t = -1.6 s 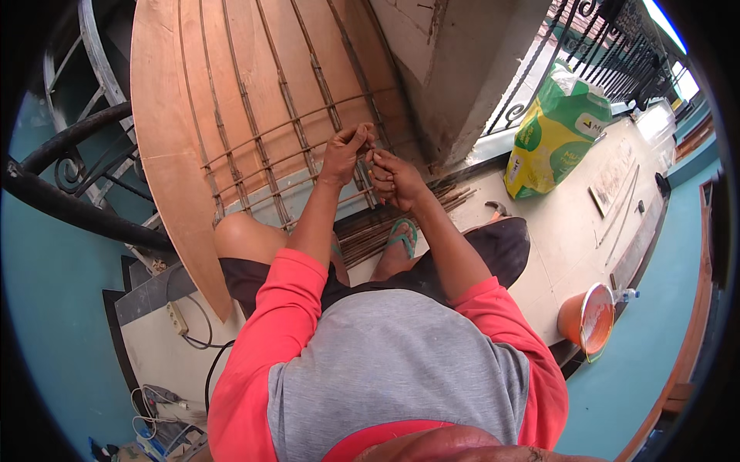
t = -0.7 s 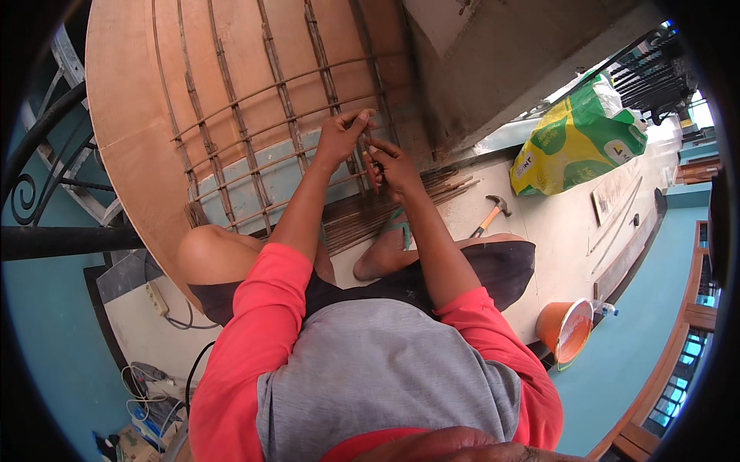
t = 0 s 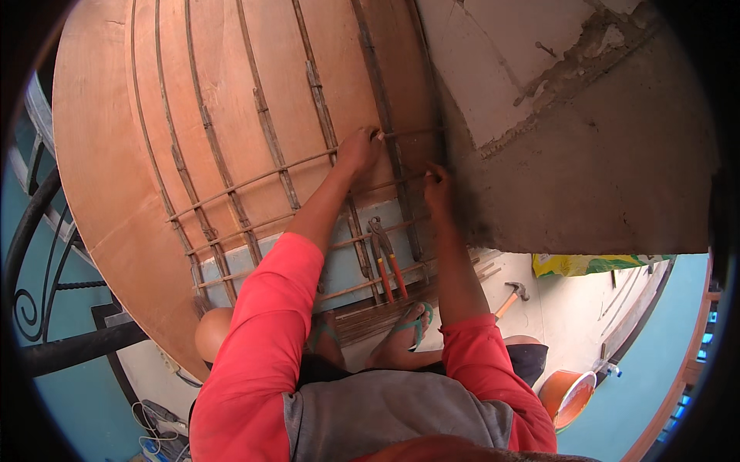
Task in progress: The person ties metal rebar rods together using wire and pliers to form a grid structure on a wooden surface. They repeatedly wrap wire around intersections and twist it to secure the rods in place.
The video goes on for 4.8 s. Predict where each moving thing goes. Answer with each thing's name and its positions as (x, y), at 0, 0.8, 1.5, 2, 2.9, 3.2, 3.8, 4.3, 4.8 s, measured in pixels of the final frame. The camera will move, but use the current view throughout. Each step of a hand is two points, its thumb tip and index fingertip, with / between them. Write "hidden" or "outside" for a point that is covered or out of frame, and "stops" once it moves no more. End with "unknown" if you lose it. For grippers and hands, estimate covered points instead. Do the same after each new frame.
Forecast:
orange-handled pliers: (385, 254) (385, 254) (385, 254) (385, 254) (386, 254) (404, 247) (437, 155) (431, 150) (420, 171)
short piece of thin tie wire: (383, 136) (391, 136) (397, 140) (398, 133) hidden hidden hidden hidden hidden
left hand: (381, 135)/(375, 130) (382, 127)/(371, 134) (392, 141)/(390, 132) (394, 139)/(391, 136) (393, 139)/(393, 124) stops
right hand: (425, 171)/(426, 164) (399, 144)/(402, 138) (402, 146)/(400, 146) (405, 131)/(405, 130) (387, 290)/(404, 266) (409, 273)/(414, 269) (454, 175)/(453, 159) (457, 169)/(447, 151) (428, 195)/(440, 193)

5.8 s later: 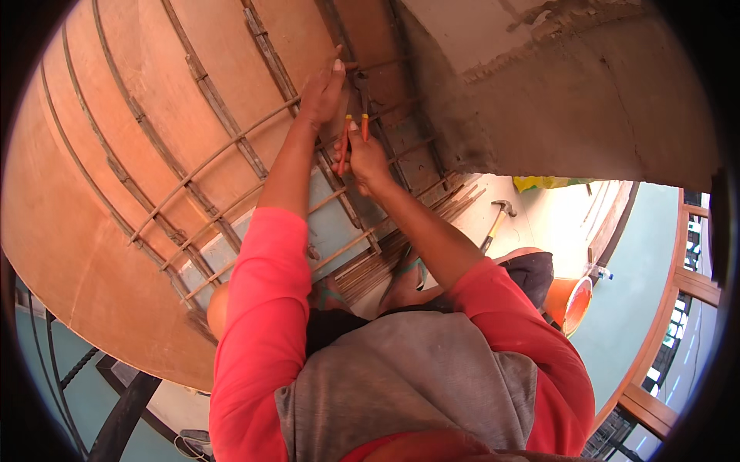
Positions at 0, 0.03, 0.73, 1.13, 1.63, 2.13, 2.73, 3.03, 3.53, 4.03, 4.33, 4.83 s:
orange-handled pliers: (357, 118) (347, 117) (387, 106) (401, 108) (420, 102) (427, 103) (393, 106) (378, 124) (388, 174) (376, 167) (374, 166) (373, 176)
short piece of thin tie wire: hidden hidden hidden hidden hidden hidden hidden hidden hidden (366, 123) (376, 132) (400, 144)
left hand: (342, 66)/(341, 49) (339, 64)/(339, 49) (368, 111)/(374, 73) (407, 110)/(414, 94) (424, 111)/(425, 99) (424, 113)/(418, 105) (365, 87)/(368, 63) (356, 105)/(361, 107) (370, 131)/(367, 125) (362, 118)/(360, 120) (382, 130)/(379, 130) (403, 131)/(395, 132)
right hand: (359, 120)/(348, 140) (349, 119)/(338, 138) (390, 128)/(403, 125) (411, 109)/(414, 124) (424, 107)/(440, 102) (429, 114)/(440, 112) (401, 122)/(390, 127) (382, 146)/(357, 149) (405, 203)/(380, 188) (397, 193)/(405, 174) (399, 154)/(397, 145) (404, 162)/(400, 160)

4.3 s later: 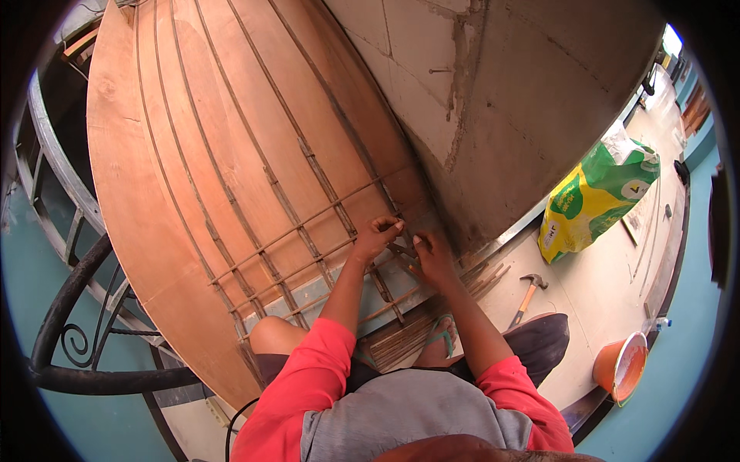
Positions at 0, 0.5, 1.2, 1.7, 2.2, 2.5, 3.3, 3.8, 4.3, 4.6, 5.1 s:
short piece of thin tie wire: (397, 225) (413, 232) hidden hidden hidden hidden hidden hidden hidden hidden hidden
left hand: (400, 223)/(400, 224) (412, 222)/(411, 223) (398, 168)/(399, 158) (409, 159)/(412, 151) (410, 168)/(414, 160) (413, 167)/(417, 157) (419, 160)/(421, 154) (417, 163)/(422, 154) (407, 173)/(420, 161) stops
right hand: (415, 241)/(417, 235) (416, 245)/(417, 246) (420, 205)/(421, 206) (409, 189)/(409, 190) (408, 184)/(413, 183) (409, 183)/(413, 182) (412, 174)/(410, 171) (414, 174)/(412, 170) (414, 177)/(414, 175) (416, 176)/(414, 175) (419, 173)/(414, 173)

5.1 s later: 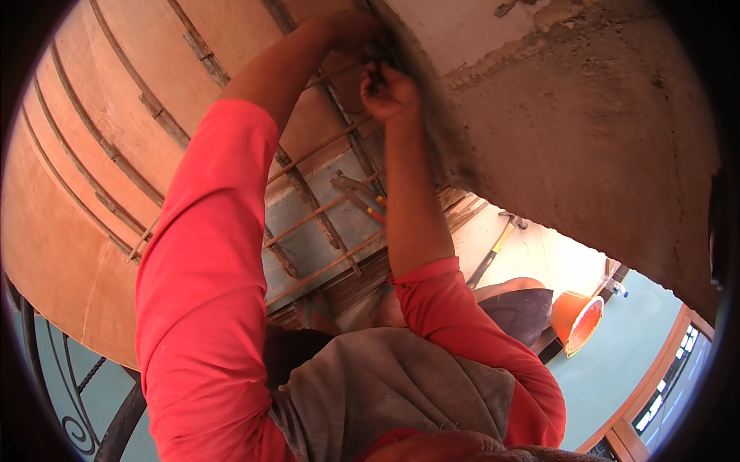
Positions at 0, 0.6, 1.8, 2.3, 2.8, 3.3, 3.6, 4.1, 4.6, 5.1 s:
orange-handled pliers: (363, 198) (363, 198) (363, 198) (363, 198) (363, 198) (363, 198) (363, 198) (363, 198) (376, 194) (387, 190)
short piece of thin tie wire: hidden hidden (247, 197) (207, 195) (178, 195) (175, 201) (173, 204) (174, 200) hidden hidden
left hand: (363, 63)/(386, 46) (382, 61)/(398, 46) (223, 185)/(238, 183) (155, 209)/(153, 205) (163, 197)/(167, 199) (168, 201)/(168, 200) (175, 208)/(168, 201) (176, 205)/(168, 197) stops
right hand: (384, 63)/(376, 63) (389, 62)/(383, 63) (254, 210)/(263, 212) (208, 197)/(213, 193) (191, 194)/(194, 189) (176, 199)/(181, 209) (180, 203)/(181, 210) (186, 203)/(188, 205) (304, 207)/(292, 182) (403, 212)/(408, 192)

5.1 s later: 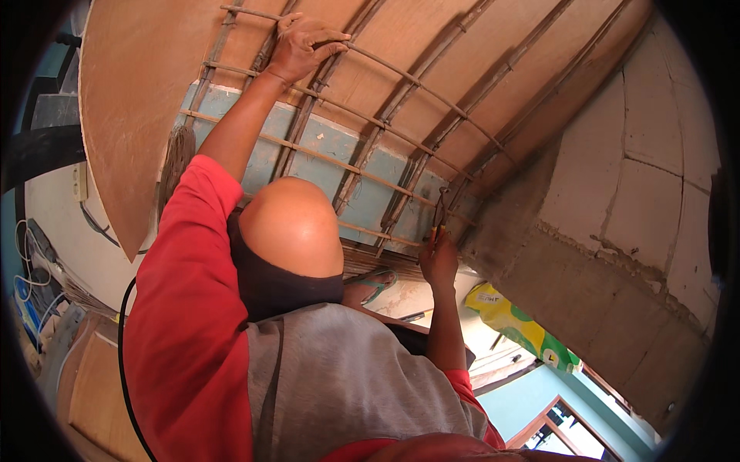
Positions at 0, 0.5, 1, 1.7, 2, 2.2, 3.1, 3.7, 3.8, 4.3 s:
orange-handled pliers: (438, 224) (458, 137) (410, 34) (402, 22) (404, 25) (403, 30) (405, 61) (405, 81) (405, 82) (370, 108)
left hand: (343, 47)/(345, 36) (347, 49)/(347, 38) (345, 48)/(347, 37) (343, 48)/(343, 37) (344, 48)/(344, 37) (344, 48)/(344, 38) (343, 53)/(347, 39) (341, 55)/(348, 26) (341, 56)/(349, 24) (373, 103)/(384, 83)
right hand: (427, 244)/(439, 235) (458, 179)/(452, 146) (426, 42)/(396, 12) (403, 37)/(376, 5) (412, 34)/(374, 8) (415, 29)/(371, 11) (413, 70)/(425, 53) (404, 91)/(422, 102) (405, 93)/(423, 102) (373, 92)/(353, 116)

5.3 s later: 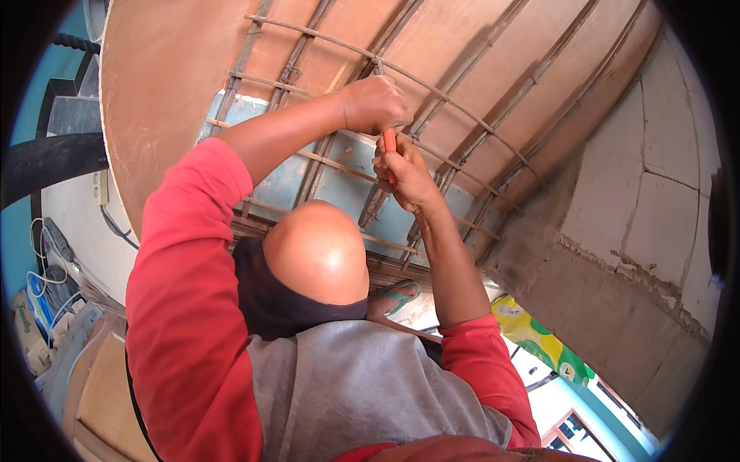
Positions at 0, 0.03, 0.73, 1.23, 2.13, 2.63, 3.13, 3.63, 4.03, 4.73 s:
orange-handled pliers: (387, 127) (387, 127) (358, 107) (356, 132) (401, 150) (401, 150) (384, 140) stops
looped bundle of tie wire: (201, 173) (201, 173) (201, 173) (201, 173) (212, 160) (246, 200) (318, 190) (297, 142) (250, 106) (309, 268)
left hand: (389, 127)/(388, 117) (388, 126)/(387, 117) (354, 114)/(376, 112) (250, 182)/(258, 161) (209, 197)/(192, 186) (220, 220)/(209, 199) (270, 224)/(269, 195) (271, 175)/(257, 155) (267, 138)/(238, 118) (557, 226)/(528, 236)
right hand: (378, 154)/(378, 146) (377, 153)/(377, 148) (350, 130)/(338, 126) (353, 166)/(351, 150) (361, 229)/(375, 210) (303, 216)/(306, 196) (450, 229)/(435, 226) (578, 330)/(578, 326) (575, 384)/(582, 380) (443, 351)/(457, 342)

